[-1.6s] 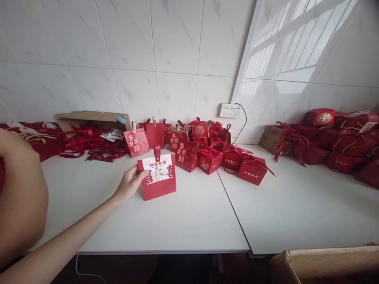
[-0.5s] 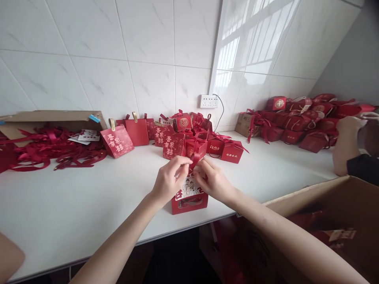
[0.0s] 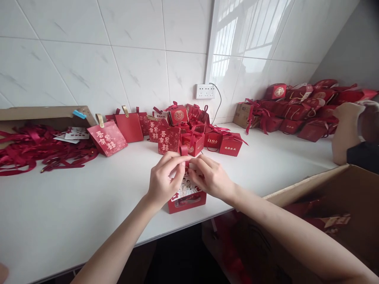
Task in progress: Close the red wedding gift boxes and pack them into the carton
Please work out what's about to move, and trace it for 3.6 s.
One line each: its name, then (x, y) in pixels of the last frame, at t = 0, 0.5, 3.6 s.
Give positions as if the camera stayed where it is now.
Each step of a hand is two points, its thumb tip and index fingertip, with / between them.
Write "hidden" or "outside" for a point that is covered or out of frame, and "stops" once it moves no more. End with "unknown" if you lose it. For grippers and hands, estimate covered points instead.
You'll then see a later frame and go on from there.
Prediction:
red gift box with white cartoon card and window: (187, 192) (187, 191) (360, 260)
left hand: (182, 163)/(191, 159) (183, 167)/(192, 154) (293, 263)/(296, 222)

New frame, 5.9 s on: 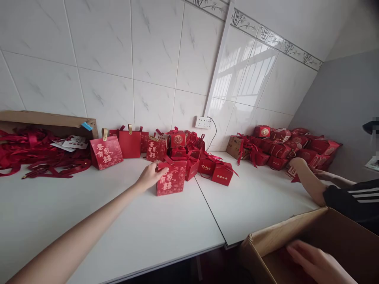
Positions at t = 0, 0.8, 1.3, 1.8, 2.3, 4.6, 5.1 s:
red floral gift box with red strap: (171, 178) (198, 202) (199, 202) (200, 203) (206, 192) hidden hidden
red floral gift box with gold strap: hidden hidden hidden hidden hidden (133, 167) (125, 166)
left hand: (169, 167)/(166, 169) (195, 181)/(188, 180) (195, 186)/(202, 181) (194, 187)/(203, 179) (194, 203)/(189, 175) (198, 213)/(203, 220) (132, 160)/(127, 151)

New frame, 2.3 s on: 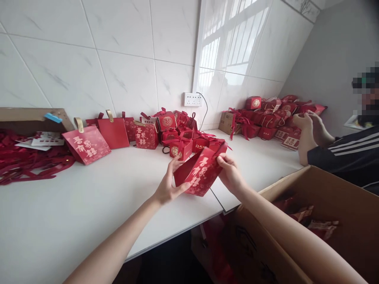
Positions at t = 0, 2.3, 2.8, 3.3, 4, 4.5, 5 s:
red floral gift box with gold strap: hidden (118, 158) (109, 159) (168, 164) (186, 181) stops
left hand: (191, 183)/(182, 158) (196, 191)/(201, 197) (116, 150)/(107, 142) (161, 154)/(159, 157) (188, 156)/(182, 154) (184, 162)/(190, 156) (185, 162)/(184, 150)

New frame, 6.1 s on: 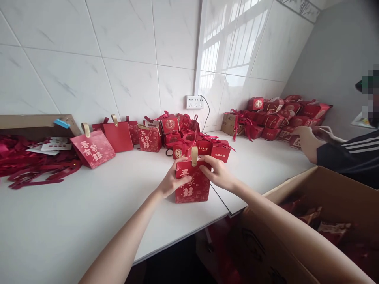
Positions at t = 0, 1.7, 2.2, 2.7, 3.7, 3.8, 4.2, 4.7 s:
red floral gift box with gold strap: (192, 181) outside hidden hidden hidden hidden hidden hidden
small red bow box with round gold emblem: (182, 151) (182, 151) (182, 151) (182, 151) (181, 171) stops
left hand: (193, 177)/(189, 163) (202, 185)/(199, 192) (201, 188)/(202, 197) (201, 192)/(199, 202) (177, 171)/(172, 157) (177, 171)/(171, 157) (175, 167)/(166, 165) (169, 168)/(167, 176)
right hand: (204, 166)/(198, 166) (359, 256)/(361, 253) unknown

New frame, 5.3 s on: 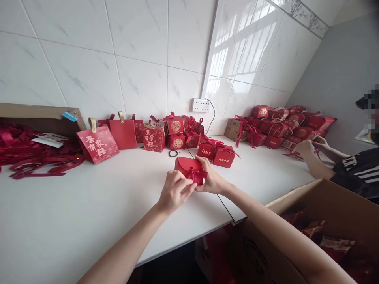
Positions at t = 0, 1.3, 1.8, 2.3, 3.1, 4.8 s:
small red bow box with gold lettering: (223, 157) (223, 157) (223, 157) (223, 157) (159, 172) (152, 171)
left hand: (192, 181)/(191, 185) (186, 174)/(184, 181) (187, 175)/(185, 183) (183, 174)/(183, 182) (158, 172)/(149, 156) (148, 168)/(134, 160)

